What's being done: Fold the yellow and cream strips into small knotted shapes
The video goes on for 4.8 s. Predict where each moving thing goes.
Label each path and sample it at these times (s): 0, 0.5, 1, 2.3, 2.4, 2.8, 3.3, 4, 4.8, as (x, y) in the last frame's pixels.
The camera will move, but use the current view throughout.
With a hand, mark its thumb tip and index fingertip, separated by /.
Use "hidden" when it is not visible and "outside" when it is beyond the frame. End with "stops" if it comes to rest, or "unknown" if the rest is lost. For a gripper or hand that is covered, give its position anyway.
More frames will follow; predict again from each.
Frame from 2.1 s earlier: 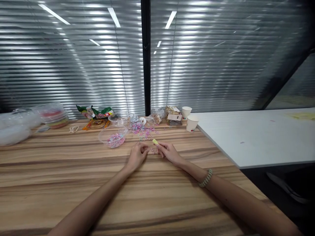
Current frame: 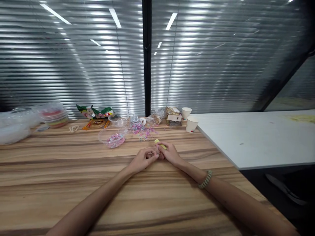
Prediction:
small yellow snips: (158, 143) (157, 144) (155, 149) (152, 150) (152, 150) (156, 145) (156, 144) (152, 152) (152, 151)
pink beaded string: (157, 151) (153, 152) (153, 152) (151, 153) (151, 153) (155, 151) (158, 151) (151, 156) (150, 154)
left hand: (159, 155)/(158, 159) (150, 148)/(153, 145) (151, 148)/(151, 143) (154, 151)/(154, 151) (154, 152)/(154, 151) (154, 150)/(156, 153) (156, 152)/(157, 156) (152, 149)/(151, 151) (152, 148)/(152, 150)
right hand: (157, 145)/(155, 146) (155, 149)/(151, 147) (155, 152)/(150, 154) (158, 153)/(154, 154) (158, 153)/(154, 154) (159, 148)/(155, 149) (159, 146)/(155, 147) (158, 153)/(152, 153) (157, 153)/(155, 152)

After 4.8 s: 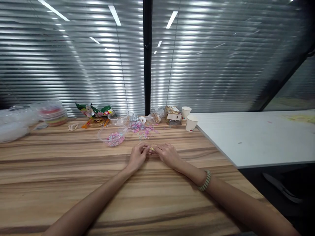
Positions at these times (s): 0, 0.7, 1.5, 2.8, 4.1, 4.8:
small yellow snips: (152, 149) (160, 146) (156, 144) (158, 141) stops
right hand: (157, 151)/(154, 151) (155, 149)/(154, 149) (158, 143)/(159, 152) (157, 142)/(157, 147) (154, 148)/(155, 149) (157, 145)/(157, 147)

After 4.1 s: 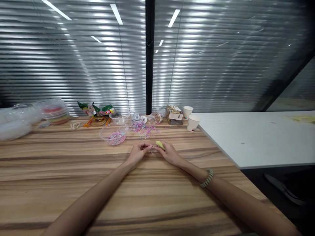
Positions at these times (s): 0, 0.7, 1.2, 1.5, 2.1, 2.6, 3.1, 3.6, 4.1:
small yellow snips: (159, 144) (161, 143) (160, 145) (157, 142) (154, 147) (153, 147) (153, 147) (154, 146) (158, 141)
left hand: (152, 147)/(153, 148) (156, 151)/(155, 154) (151, 145)/(155, 146) (151, 144)/(152, 140) (155, 150)/(155, 143) (155, 149)/(155, 144) (156, 149)/(157, 145) (155, 148)/(157, 144) (156, 150)/(158, 149)
right hand: (155, 148)/(156, 149) (158, 145)/(159, 147) (156, 147)/(154, 146) (158, 144)/(152, 141) (156, 149)/(152, 151) (156, 149)/(152, 153) (157, 149)/(151, 149) (157, 148)/(151, 148) (160, 142)/(158, 146)

